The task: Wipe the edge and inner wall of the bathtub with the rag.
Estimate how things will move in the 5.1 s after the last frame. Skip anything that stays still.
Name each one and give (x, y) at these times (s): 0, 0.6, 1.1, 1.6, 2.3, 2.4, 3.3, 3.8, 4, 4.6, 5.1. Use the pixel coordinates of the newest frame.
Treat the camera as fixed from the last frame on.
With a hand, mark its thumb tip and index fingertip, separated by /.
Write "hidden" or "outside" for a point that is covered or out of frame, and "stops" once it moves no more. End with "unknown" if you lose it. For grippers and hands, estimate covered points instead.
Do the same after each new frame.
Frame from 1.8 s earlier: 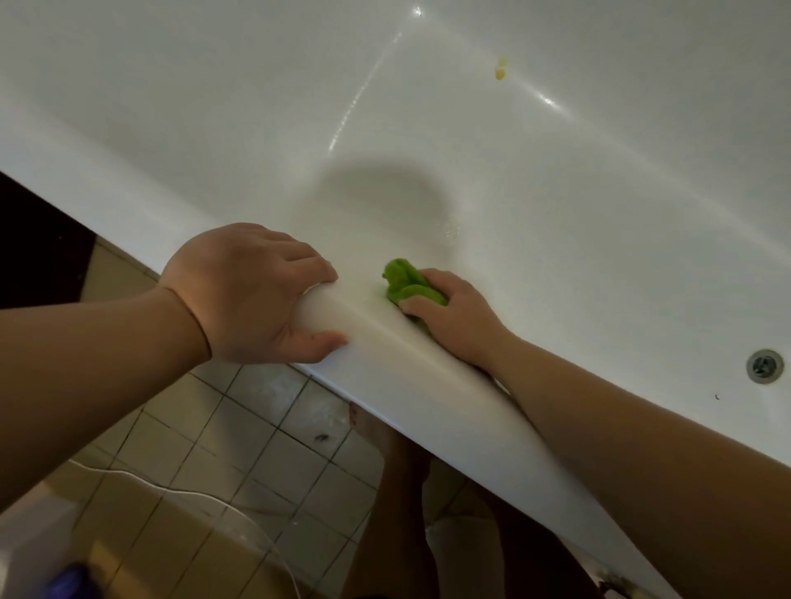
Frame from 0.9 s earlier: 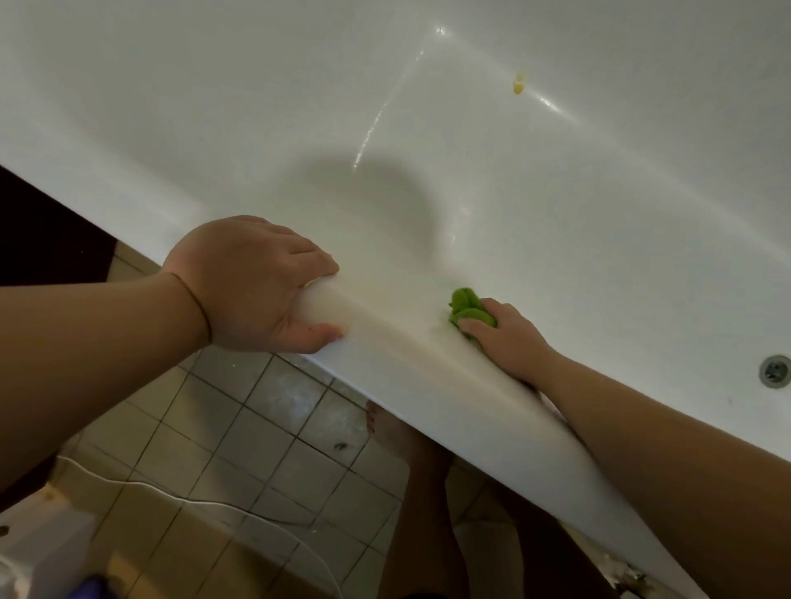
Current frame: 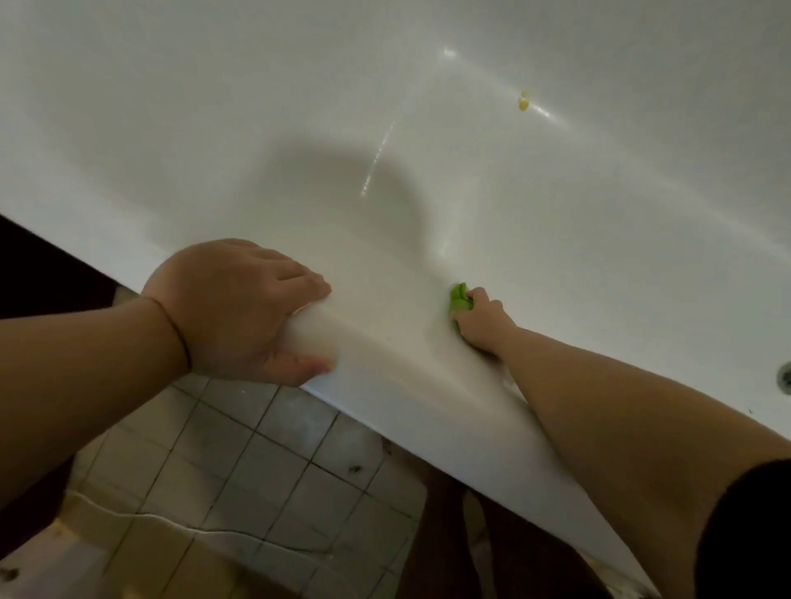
green rag: (461, 301) (448, 293) (377, 304) (408, 276) (347, 245) (319, 244) (395, 282) (322, 224) (345, 229) (352, 255) (350, 265)
left hand: (333, 357)/(323, 284) (308, 342)/(299, 272) (305, 333)/(293, 266) (283, 328)/(280, 260) (197, 281)/(215, 213) (189, 275)/(209, 210) (158, 263)/(184, 202) (154, 258)/(180, 201) (155, 260)/(176, 203) (151, 254)/(171, 199) (152, 246)/(174, 193)
right hand: (455, 304)/(470, 297) (437, 305)/(452, 288) (384, 307)/(370, 278) (397, 280)/(412, 267) (337, 250)/(351, 235) (313, 254)/(320, 231) (399, 290)/(393, 272) (301, 227)/(328, 221) (333, 204)/(354, 214) (364, 216)/(375, 248) (352, 251)/(340, 251)

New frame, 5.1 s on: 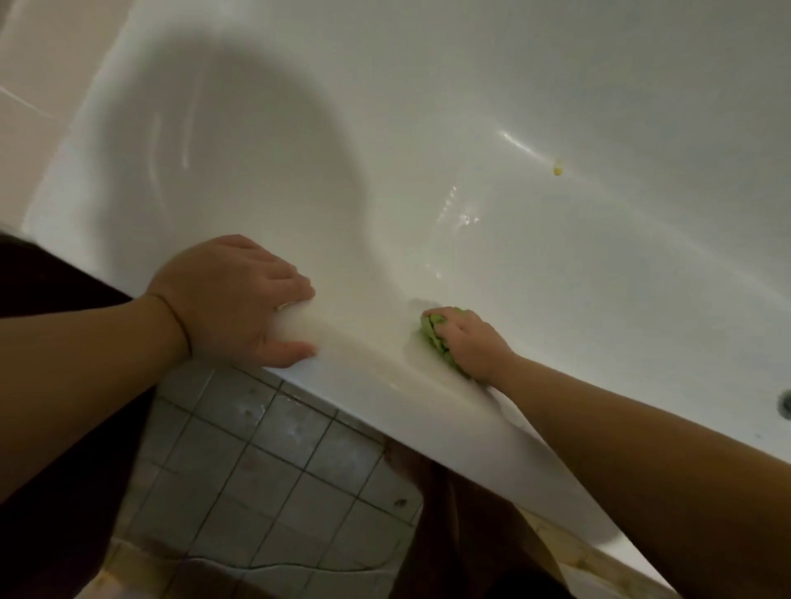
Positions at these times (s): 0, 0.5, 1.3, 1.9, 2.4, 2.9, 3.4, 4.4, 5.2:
green rag: (435, 333) (411, 305) (421, 297) (367, 281) (338, 272) (293, 219) (289, 238) (342, 137) (377, 214)
left hand: (311, 347)/(305, 287) (290, 333)/(296, 276) (261, 288)/(268, 238) (237, 259)/(251, 215) (217, 203)/(240, 166) (203, 123)/(238, 64) (207, 106)/(235, 28) (222, 62)/(264, 5) (241, 57)/(282, 25)
right hand: (439, 322)/(422, 319) (394, 316)/(412, 300) (412, 309)/(425, 287) (354, 298)/(362, 269) (323, 288)/(335, 273) (281, 231)/(303, 196) (279, 265)/(288, 228) (310, 147)/(336, 133) (351, 221)/(380, 212)

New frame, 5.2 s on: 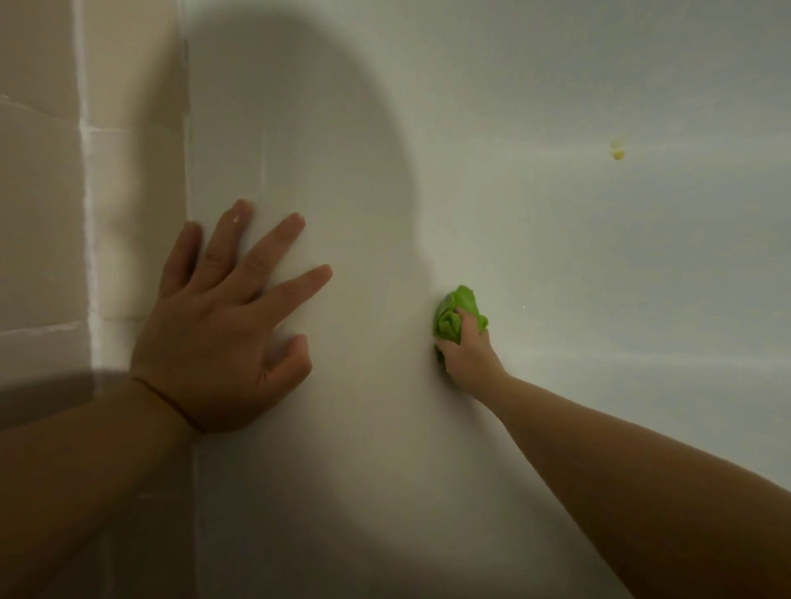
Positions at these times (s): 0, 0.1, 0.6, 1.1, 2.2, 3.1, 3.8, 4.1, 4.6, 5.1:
green rag: (456, 316) (454, 307) (431, 288) (411, 263) (377, 209) (458, 207) (428, 142) (408, 50) outside outside
left hand: (301, 329)/(316, 262) (299, 324)/(315, 260) (295, 304)/(314, 237) (287, 281)/(280, 186) (285, 177)/(246, 78) (297, 128)/(275, 9) (300, 54)/outside (301, 14)/outside outside outside
right hand: (438, 341)/(455, 309) (440, 334)/(455, 296) (413, 295)/(433, 268) (381, 269)/(408, 242) (349, 228)/(370, 194) (443, 213)/(461, 195) (420, 143)/(439, 115) (398, 77)/(440, 6) outside outside

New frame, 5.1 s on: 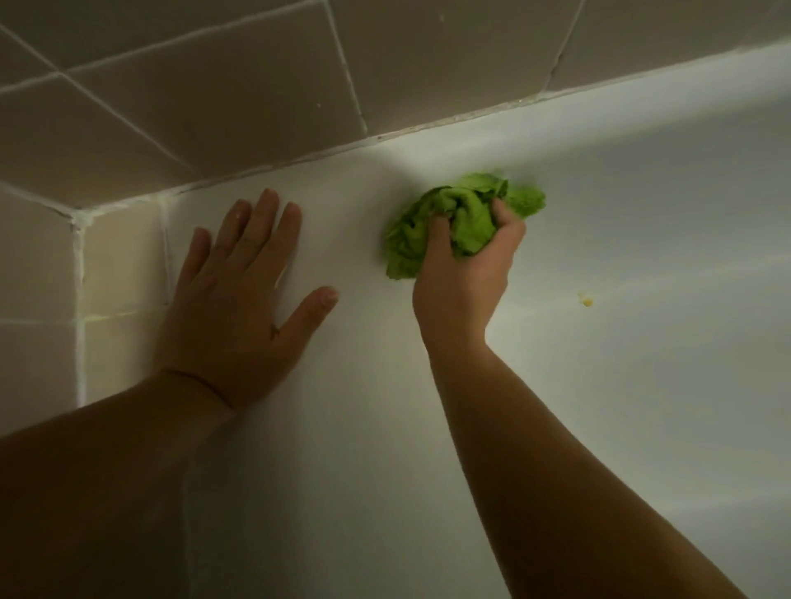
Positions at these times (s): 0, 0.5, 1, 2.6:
green rag: (457, 222) (509, 208) (465, 256) (530, 200)
left hand: (324, 286)/(288, 203) (359, 246)/(350, 164) (382, 239)/(394, 149) (468, 243)/(503, 144)
right hand: (441, 220)/(488, 200) (495, 198)/(541, 194) (463, 254)/(490, 241) (524, 197)/(566, 193)

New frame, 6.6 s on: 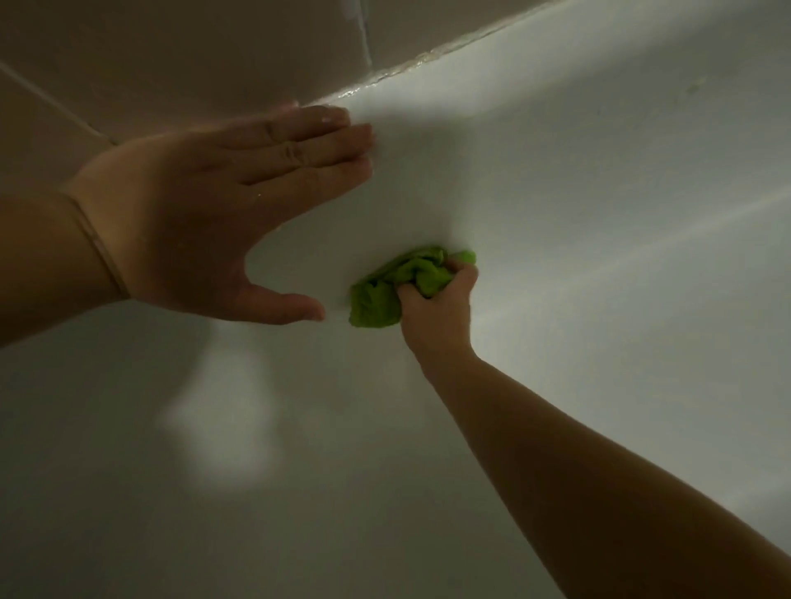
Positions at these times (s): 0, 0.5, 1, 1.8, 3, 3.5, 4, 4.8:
green rag: (405, 283) (425, 197) (460, 161) (535, 179) (543, 230) (529, 265) (570, 230) (736, 95)
right hand: (407, 286)/(442, 264) (422, 205)/(473, 197) (448, 176)/(505, 157) (536, 179)/(581, 171) (543, 242)/(571, 229) (532, 270)/(557, 259) (572, 236)/(600, 219) (735, 98)/(771, 91)

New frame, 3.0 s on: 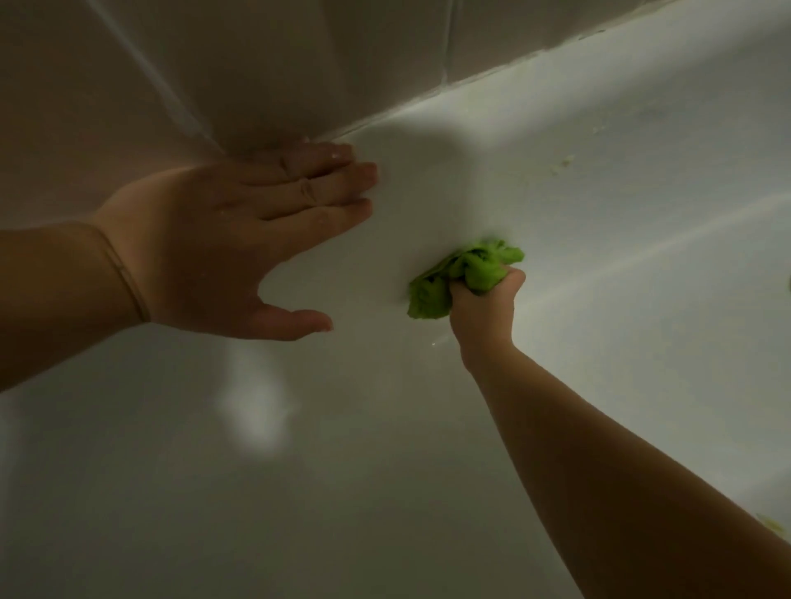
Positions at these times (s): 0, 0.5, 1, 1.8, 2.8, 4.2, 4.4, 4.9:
green rag: (461, 274) (456, 303) (489, 273) (610, 165) (554, 239) (647, 115) (656, 144) (651, 149)
right hand: (461, 286)/(487, 274) (458, 308)/(482, 297) (489, 280)/(515, 263) (607, 170)/(640, 163) (552, 254)/(580, 233) (647, 123)/(686, 109) (654, 145)/(683, 134) (660, 139)/(670, 141)

